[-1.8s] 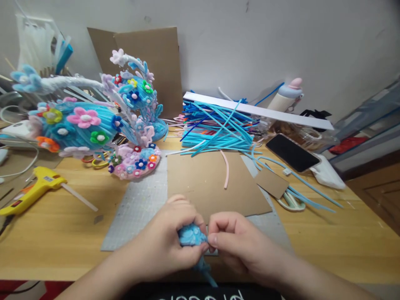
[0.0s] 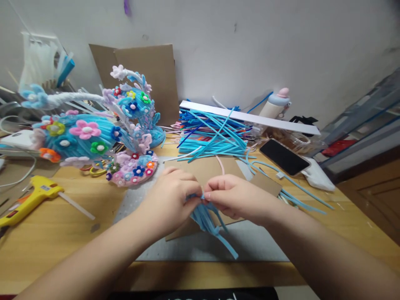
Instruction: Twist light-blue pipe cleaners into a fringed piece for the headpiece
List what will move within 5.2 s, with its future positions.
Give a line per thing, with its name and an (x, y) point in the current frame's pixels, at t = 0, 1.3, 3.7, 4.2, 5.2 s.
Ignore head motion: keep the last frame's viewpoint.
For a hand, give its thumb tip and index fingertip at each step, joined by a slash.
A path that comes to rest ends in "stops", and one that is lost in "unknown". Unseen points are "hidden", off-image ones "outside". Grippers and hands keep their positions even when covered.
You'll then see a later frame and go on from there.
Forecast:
light-blue fringed pipe cleaner piece: (203, 215) (186, 182) (188, 187) (193, 191) (193, 194)
small cardboard piece: (267, 184) (251, 194) (237, 197) stops
bunch of loose light-blue pipe cleaners: (296, 198) (296, 198) (278, 143) (242, 186) (242, 186)
left hand: (202, 198)/(202, 201) (174, 180)/(170, 184) (178, 182)/(174, 187) (180, 186)/(176, 188) (182, 192)/(179, 196)
right hand: (204, 196)/(209, 204) (260, 193)/(255, 179) (278, 162)/(271, 161) (213, 186)/(205, 174) (203, 191)/(199, 191)

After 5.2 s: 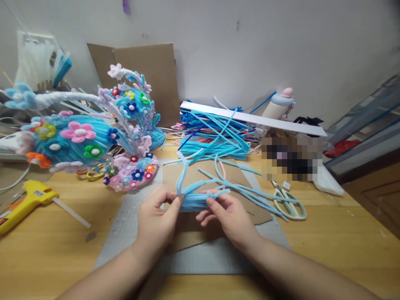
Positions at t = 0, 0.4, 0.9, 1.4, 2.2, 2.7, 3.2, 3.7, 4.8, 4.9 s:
light-blue fringed pipe cleaner piece: (195, 201) (198, 204) (198, 208) (192, 209) (199, 219) (192, 212) (187, 200) (193, 215) (197, 223) (196, 219)
left hand: (183, 199)/(180, 204) (183, 198)/(181, 204) (187, 197)/(181, 203) (181, 189)/(175, 196) (185, 194)/(181, 200) (176, 190)/(171, 197) (174, 182)/(175, 183) unknown
right hand: (206, 198)/(202, 197) (200, 206)/(195, 207) (197, 208)/(193, 208) (204, 199)/(191, 199) (192, 217)/(188, 207) (192, 215)/(194, 199) (205, 211)/(205, 192) (204, 211)/(205, 196) (199, 207)/(191, 198) (200, 204)/(193, 194)

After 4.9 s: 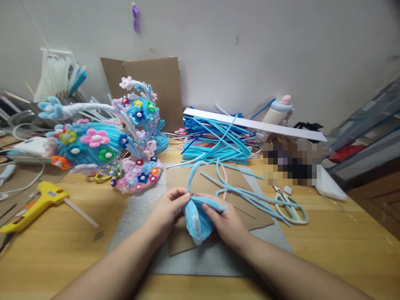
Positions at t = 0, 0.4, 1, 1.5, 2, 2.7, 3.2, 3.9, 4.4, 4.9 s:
light-blue fringed pipe cleaner piece: (199, 219) (200, 210) (200, 210) (202, 214) (197, 205) (200, 213) (200, 188) (209, 230) (189, 238) (186, 237)
left hand: (192, 194)/(190, 196) (200, 210)/(197, 188) (197, 207)/(196, 196) (198, 206)/(201, 208) (189, 200)/(188, 196) (195, 204)/(194, 194) (192, 202)/(187, 192) (220, 230)/(223, 203) (214, 199)/(207, 201) (210, 199)/(207, 203)
right hand: (203, 205)/(196, 196) (199, 216)/(199, 188) (213, 194)/(205, 188) (215, 189)/(206, 187) (226, 199)/(202, 189) (215, 188)/(204, 189) (208, 202)/(200, 199) (212, 222)/(210, 222) (213, 198)/(214, 191) (209, 199)/(209, 201)

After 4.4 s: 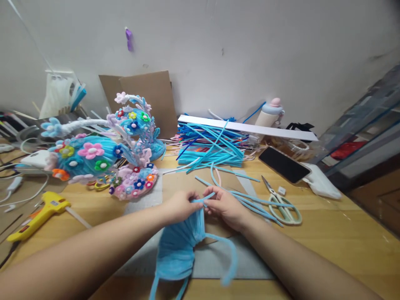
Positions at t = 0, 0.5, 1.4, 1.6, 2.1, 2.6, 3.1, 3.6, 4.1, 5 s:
light-blue fringed pipe cleaner piece: (180, 242) (177, 240) (177, 248) (177, 249) (176, 249) (177, 249) (176, 251) (175, 255) (173, 253) (179, 244)
single light-blue pipe cleaner: hidden hidden hidden hidden hidden hidden hidden hidden (212, 196) (242, 214)
left hand: (205, 203)/(199, 206) (201, 203)/(199, 207) (199, 208)/(198, 207) (198, 208)/(198, 207) (196, 207)/(197, 207) (198, 206)/(197, 206) (197, 208)/(198, 207) (198, 211)/(199, 211) (195, 208)/(200, 206) (196, 198)/(196, 197)
right hand: (204, 202)/(205, 195) (199, 203)/(201, 205) (197, 209)/(200, 209) (197, 209)/(202, 212) (195, 209)/(202, 213) (196, 206)/(201, 211) (204, 206)/(197, 202) (209, 200)/(202, 198) (213, 186)/(211, 187) (203, 198)/(197, 194)

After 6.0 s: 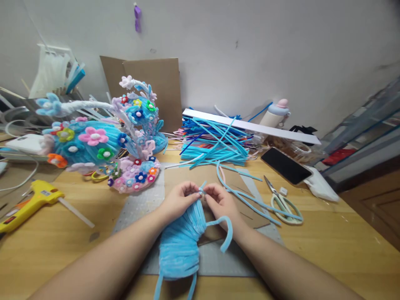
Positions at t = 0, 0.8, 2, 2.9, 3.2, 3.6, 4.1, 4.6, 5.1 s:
light-blue fringed pipe cleaner piece: (181, 239) (183, 242) (187, 249) (187, 253) (187, 253) (186, 257) (185, 257) (185, 258) (186, 253)
single light-blue pipe cleaner: (253, 208) (253, 209) hidden (224, 225) (225, 225) (223, 224) (223, 223) (219, 217) hidden
left hand: (203, 195)/(200, 193) (204, 196)/(199, 192) (202, 201)/(206, 202) (202, 204)/(210, 200) (202, 204)/(207, 203) (202, 206)/(205, 203) (202, 205)/(205, 204) (202, 205)/(204, 206) (201, 198)/(201, 200)
right hand: (204, 195)/(203, 194) (201, 195)/(202, 195) (204, 192)/(208, 198) (205, 203)/(210, 207) (207, 203)/(211, 207) (205, 204)/(210, 210) (203, 203)/(209, 210) (205, 205)/(209, 209) (200, 201)/(205, 203)

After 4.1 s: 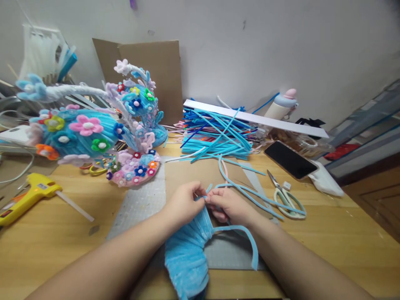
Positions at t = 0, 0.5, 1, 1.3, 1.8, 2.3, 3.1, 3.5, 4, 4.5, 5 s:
light-blue fringed pipe cleaner piece: (188, 252) (187, 253) (188, 248) (192, 245) (191, 248) (193, 250) (194, 249) (194, 248) (195, 251) stops
single light-blue pipe cleaner: (226, 218) (222, 212) hidden hidden hidden hidden hidden (248, 245) (241, 257) (220, 214) hidden
left hand: (204, 200)/(208, 199) (204, 199)/(206, 201) (204, 192)/(204, 194) (203, 187)/(199, 191) (204, 194)/(201, 197) (202, 199)/(201, 198) (203, 197)/(200, 198) (202, 198)/(203, 201) (203, 201)/(204, 204) (203, 203)/(203, 205) (203, 205)/(204, 206)
right hand: (205, 198)/(212, 205) (208, 200)/(212, 204) (203, 195)/(208, 197) (200, 193)/(204, 197) (203, 200)/(202, 205) (200, 201)/(203, 205) (203, 195)/(206, 205) (208, 198)/(209, 202) (205, 199)/(211, 205) (209, 201)/(209, 211) (210, 211)/(214, 214)

